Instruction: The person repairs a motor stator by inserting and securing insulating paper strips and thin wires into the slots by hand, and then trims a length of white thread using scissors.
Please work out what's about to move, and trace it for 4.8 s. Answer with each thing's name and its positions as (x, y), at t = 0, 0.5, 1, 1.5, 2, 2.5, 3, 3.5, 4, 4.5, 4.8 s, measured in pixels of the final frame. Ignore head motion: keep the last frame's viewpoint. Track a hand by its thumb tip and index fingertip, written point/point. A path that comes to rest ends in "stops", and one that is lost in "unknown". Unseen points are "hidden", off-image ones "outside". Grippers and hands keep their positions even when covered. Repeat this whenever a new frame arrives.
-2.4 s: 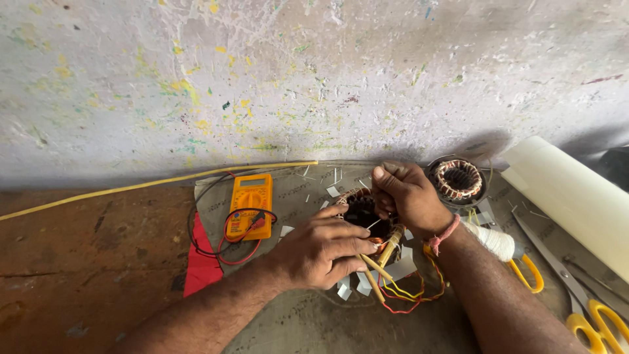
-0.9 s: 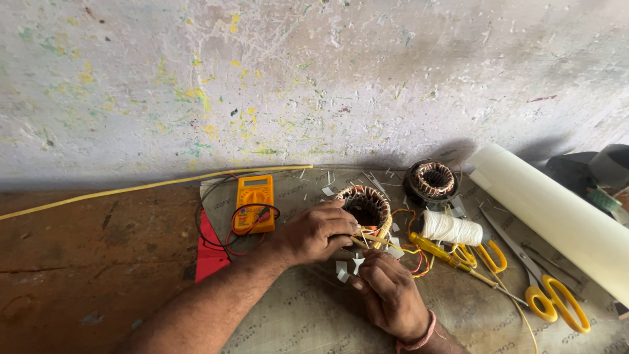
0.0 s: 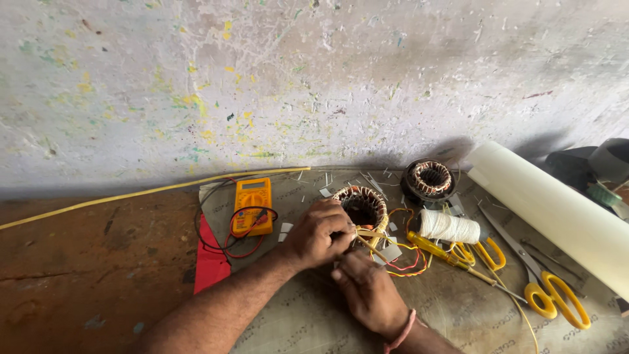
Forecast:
length of white thread: hidden hidden hidden hidden (358, 252) (364, 248) (364, 249) (358, 246) (366, 256) (362, 267) (360, 267)
left hand: (351, 232)/(343, 231) (367, 248)/(359, 219) (372, 245)/(353, 229) (369, 247)/(356, 231) (353, 252)/(351, 229) (360, 248)/(358, 234) (357, 242)/(350, 242) (350, 289)/(366, 263) (365, 301)/(370, 294) (378, 332)/(377, 329) (377, 325)/(374, 323)
right hand: (335, 273)/(342, 275) (328, 284)/(337, 278) (328, 285)/(343, 284) (334, 286)/(346, 284) (341, 276)/(350, 278) (350, 275)/(351, 275) (350, 274)/(354, 277) (364, 283)/(366, 294) (398, 308)/(391, 293) (385, 317)/(385, 311) (384, 308)/(387, 301)

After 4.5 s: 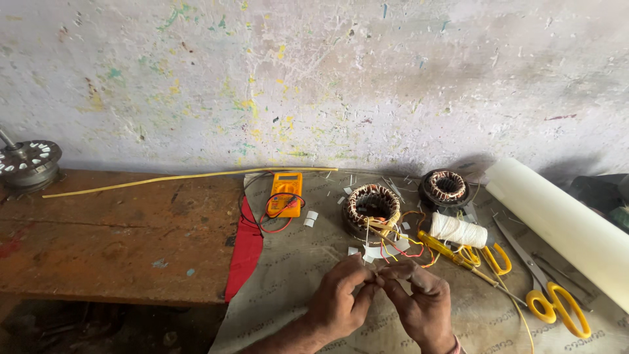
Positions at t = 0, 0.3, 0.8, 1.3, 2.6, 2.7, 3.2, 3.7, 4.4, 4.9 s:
left hand: (374, 287)/(374, 284) (375, 283)/(372, 280) (352, 267)/(351, 267) (347, 243)/(346, 247) (355, 233)/(354, 236) (356, 232)/(355, 234) (356, 229)/(353, 232) (355, 229)/(350, 232) (355, 228)/(352, 231) (364, 235)/(362, 236)
right hand: (384, 283)/(384, 277) (384, 277)/(387, 271) (369, 263)/(369, 265) (360, 250)/(366, 256) (362, 251)/(365, 260) (362, 250)/(366, 260) (361, 250)/(365, 259) (361, 251)/(364, 259) (360, 253)/(363, 258) (361, 255)/(364, 253)

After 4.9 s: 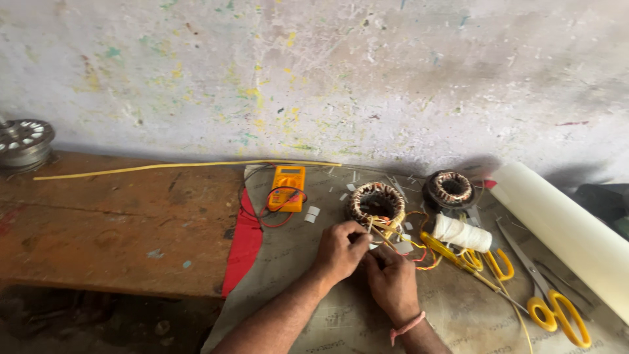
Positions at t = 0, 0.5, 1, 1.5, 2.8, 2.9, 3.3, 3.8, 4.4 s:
yellow-handled screwdriver: (469, 268) (466, 264) (497, 270) (406, 305) (367, 282) (364, 279) (364, 277) (368, 293) (373, 285)
left hand: (370, 236)/(368, 236) (360, 236)/(360, 236) (358, 235)/(357, 238) (354, 234)/(355, 237) stops
right hand: (366, 255)/(368, 254) (477, 281)/(477, 271) (504, 282)/(503, 265) (390, 288)/(396, 284) (364, 270)/(363, 251) (359, 268)/(361, 254) (360, 267)/(360, 248) (362, 283)/(362, 265) (367, 274)/(365, 258)

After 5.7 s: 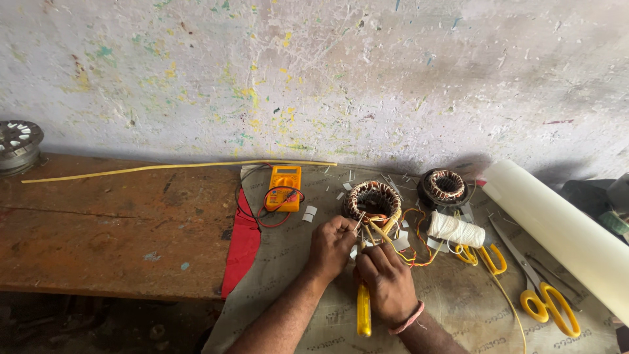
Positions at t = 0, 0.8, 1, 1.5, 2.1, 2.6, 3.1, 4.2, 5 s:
yellow-handled screwdriver: (364, 285) (362, 299) (382, 309) (471, 252) (459, 250) stops
left hand: (350, 234)/(355, 230) (351, 233)/(355, 231) (352, 233)/(355, 232) (354, 234)/(357, 235) (352, 233)/(354, 233) (353, 233)/(355, 235) (356, 230)/(354, 230) (370, 230)/(370, 226) (358, 228)/(366, 214)
right hand: (359, 274)/(359, 264) (357, 287)/(358, 272) (371, 286)/(373, 281) (458, 257)/(467, 246) (368, 206)/(368, 204) (374, 212)/(370, 208) (380, 227)/(381, 210) (373, 229)/(370, 210) (374, 227)/(372, 219)

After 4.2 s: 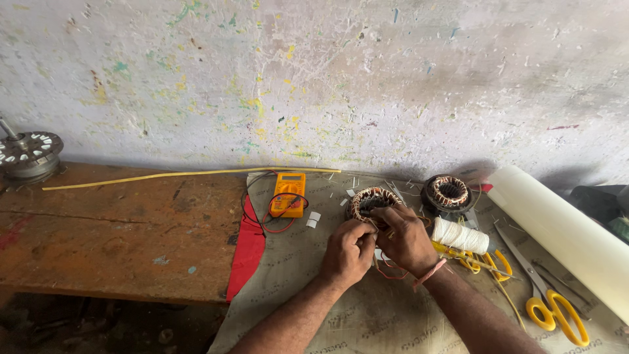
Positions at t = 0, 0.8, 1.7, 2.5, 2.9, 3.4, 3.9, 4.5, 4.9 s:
length of white thread: hidden (369, 237) (371, 235) (369, 235) (368, 235) (367, 233) (368, 233) (373, 226) (375, 226)
left hand: (372, 234)/(373, 230) (361, 232)/(369, 219) (364, 227)/(367, 219) (366, 226)/(370, 219) (366, 227)/(368, 219) (363, 226)/(367, 218) (364, 227)/(367, 219) stops
right hand: (376, 233)/(372, 215) (377, 232)/(375, 224) (382, 227)/(379, 218) (369, 248)/(372, 235) (380, 259)/(378, 243) (385, 241)/(384, 238) (392, 220)/(395, 217) (379, 219)/(362, 217) (394, 179)/(396, 181)

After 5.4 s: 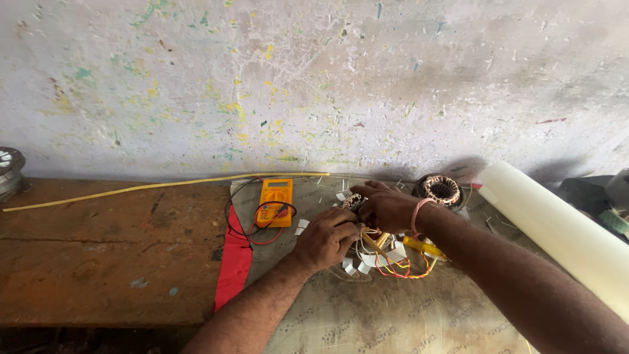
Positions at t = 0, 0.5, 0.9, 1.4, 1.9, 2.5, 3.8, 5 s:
length of white thread: (366, 232) (372, 205) (369, 226) (369, 224) (369, 223) (369, 216) stops
right hand: (375, 227)/(362, 224) (387, 182)/(371, 190) (364, 205)/(367, 204) (372, 227)/(369, 219) (379, 191)/(371, 205) (370, 179)/(373, 193) (377, 180)/(380, 195) (378, 178)/(380, 191)

